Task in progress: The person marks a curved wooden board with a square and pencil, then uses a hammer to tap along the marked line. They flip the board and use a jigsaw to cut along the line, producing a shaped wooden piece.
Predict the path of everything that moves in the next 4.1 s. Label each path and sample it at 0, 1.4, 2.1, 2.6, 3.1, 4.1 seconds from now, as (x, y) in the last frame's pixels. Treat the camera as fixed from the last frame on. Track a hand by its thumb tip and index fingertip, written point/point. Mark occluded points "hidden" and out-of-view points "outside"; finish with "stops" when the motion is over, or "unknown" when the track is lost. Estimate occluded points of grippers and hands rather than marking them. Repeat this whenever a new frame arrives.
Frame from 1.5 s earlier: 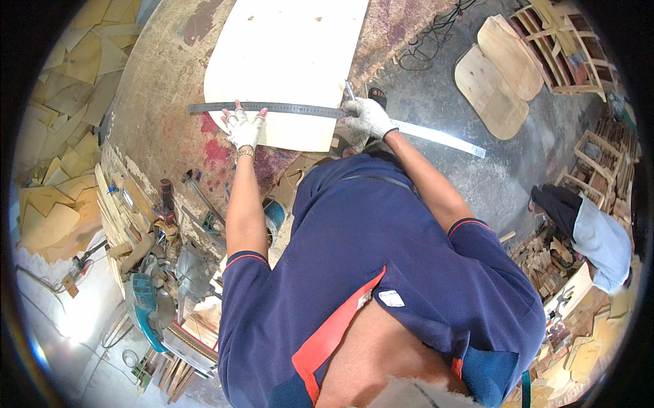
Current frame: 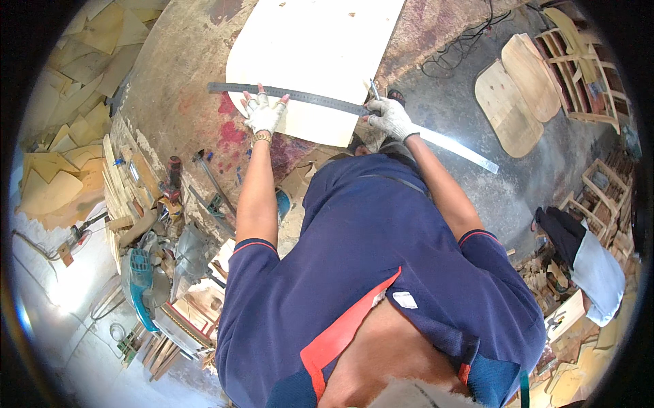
long steel ruler: (349, 107) (325, 95) (333, 89) (329, 92) (351, 98) (347, 97)
blue pen: (374, 91) (314, 75) (290, 74) (292, 74) (351, 82) (325, 77)
left hand: (289, 98)/(257, 84) (298, 93)/(256, 84) (289, 84)/(257, 88) (300, 93)/(259, 83) stops
right hand: (368, 118)/(368, 108) (310, 79)/(305, 74) (285, 79)/(281, 78) (289, 78)/(287, 77) (351, 88)/(349, 86) (321, 81)/(330, 82)

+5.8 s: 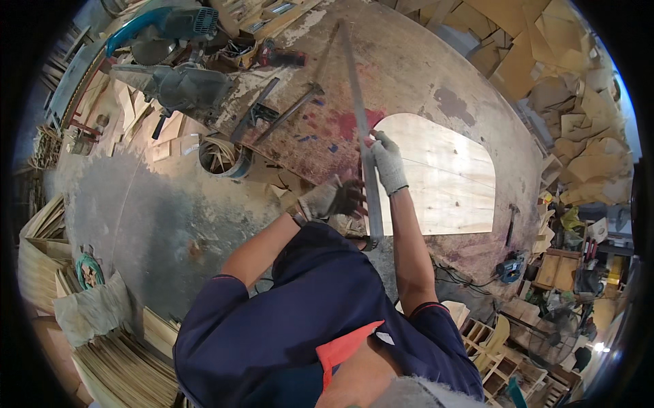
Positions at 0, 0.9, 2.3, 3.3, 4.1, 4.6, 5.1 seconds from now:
long steel ruler: (362, 122) (300, 75) hidden hidden hidden hidden hidden
blue pen: hidden hidden (394, 375) (416, 384) (513, 377) hidden hidden
left hand: (350, 176)/(368, 190) (304, 108)/(304, 93) (403, 352)/(400, 350) (412, 374)/(413, 370) (475, 338)/(487, 328) (469, 339)/(471, 332) (460, 343)/(463, 336)
right hand: (368, 143)/(365, 142) (414, 265)/(414, 260) (398, 383)/(395, 377) (420, 386)/(415, 380) (516, 389)/(517, 379) unknown

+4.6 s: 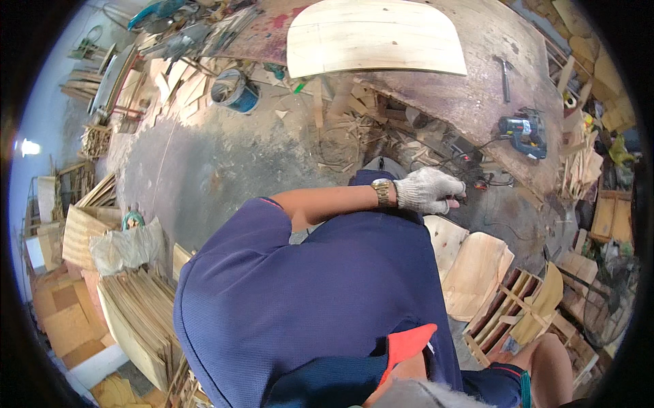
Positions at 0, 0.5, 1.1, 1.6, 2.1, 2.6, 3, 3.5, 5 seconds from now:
thick curved patchy plywood board: (443, 245) (443, 245) (443, 245) (443, 245) (443, 245) (443, 245) (443, 245) (419, 256) (425, 296)
left hand: (455, 207)/(458, 197) (442, 216)/(447, 206) (407, 165)/(415, 157) (392, 164)/(399, 164) (420, 244)/(428, 242) (390, 232)/(405, 214) (371, 216)/(386, 200) (397, 215)/(401, 203) (417, 262)/(427, 266)

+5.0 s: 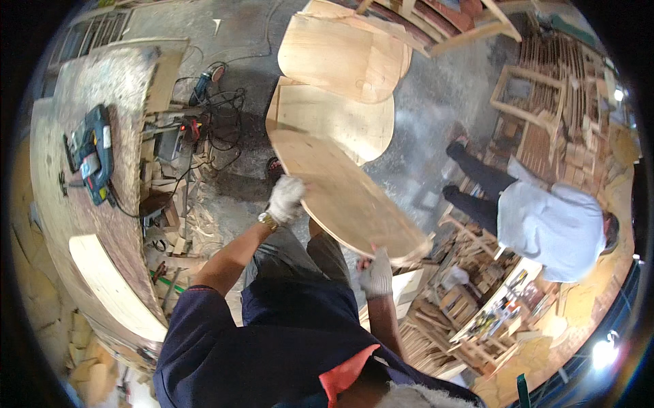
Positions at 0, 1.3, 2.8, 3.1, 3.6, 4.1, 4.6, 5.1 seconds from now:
thick curved patchy plywood board: (347, 196) (246, 314) (128, 309) (124, 311) (128, 321) (131, 323) (121, 268) (105, 232)
left hand: (305, 204)/(309, 188) (251, 374)/(243, 375) (109, 368)/(105, 376) (103, 366)/(104, 375) (112, 377)/(113, 381) outside/(108, 390) (100, 367)/(89, 346) (150, 320)/(157, 326)
right hand: (377, 245)/(370, 244) (268, 320)/(243, 310) (96, 264)/(95, 247) (96, 279)/(96, 256) (93, 289)/(94, 266) (104, 243)/(118, 255) (167, 215)/(181, 220) (102, 238)/(117, 240)

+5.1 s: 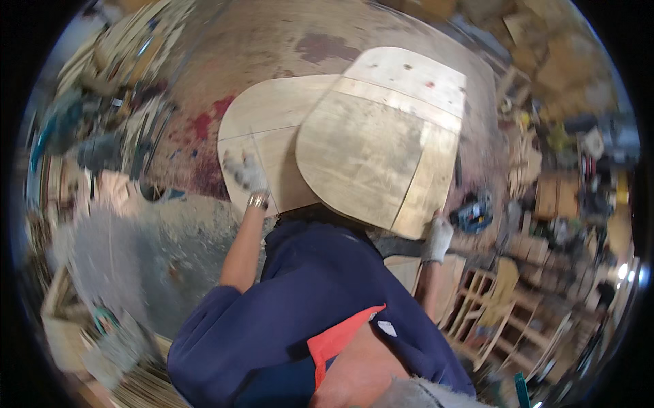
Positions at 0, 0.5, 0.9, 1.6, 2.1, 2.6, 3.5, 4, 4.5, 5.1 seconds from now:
thin curved plywood template with pen lines: (278, 138) (272, 165) (299, 198) (306, 195) (325, 254) (282, 71) (299, 97) (300, 101) (303, 129) (321, 183)
thick curved patchy plywood board: (383, 143) (346, 109) (293, 91) (298, 88) (298, 88) (298, 88) (298, 88) (304, 145) (309, 184) (322, 239)
left hand: (248, 153)/(227, 154) (245, 204)/(252, 203) (237, 248)/(244, 249) (217, 264)/(208, 255) (185, 357)/(170, 339) (131, 175)/(128, 169) (212, 144)/(205, 152) (214, 152)/(208, 159) (218, 179)/(212, 184) (218, 226)/(214, 223)
right hand: (439, 210)/(430, 223) (378, 169)/(368, 173) (268, 148)/(266, 150) (418, 147)/(420, 151) (448, 194)/(446, 198) (444, 54)/(444, 58) (394, 103)/(403, 107) (395, 111)/(403, 115) (398, 147)/(407, 153) (403, 204)/(410, 207)

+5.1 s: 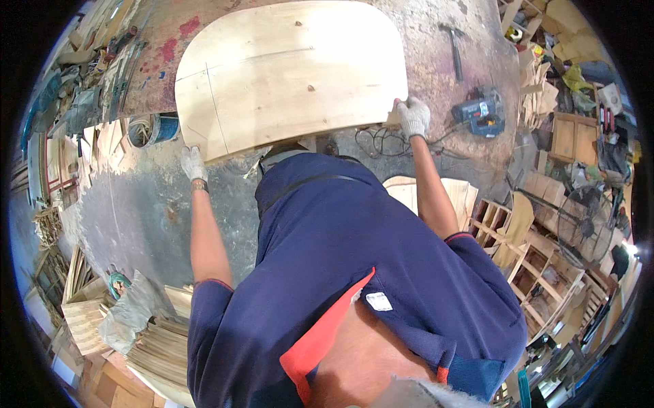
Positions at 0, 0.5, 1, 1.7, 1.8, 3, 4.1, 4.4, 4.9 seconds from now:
left hand: (194, 146)/(192, 145) (200, 155)/(190, 141) (204, 163)/(190, 141) (204, 168)/(195, 160) (204, 167)/(195, 160) (203, 164)/(193, 161) (200, 167)/(195, 165) (192, 162)/(190, 156) (197, 166)/(194, 158)
right hand: (396, 100)/(405, 105) (397, 117)/(407, 109) (405, 124)/(409, 114) (401, 128)/(407, 123) (401, 128)/(407, 122) (401, 123)/(405, 118) (407, 117)/(404, 109) (407, 113)/(407, 116) (407, 111)/(411, 112)

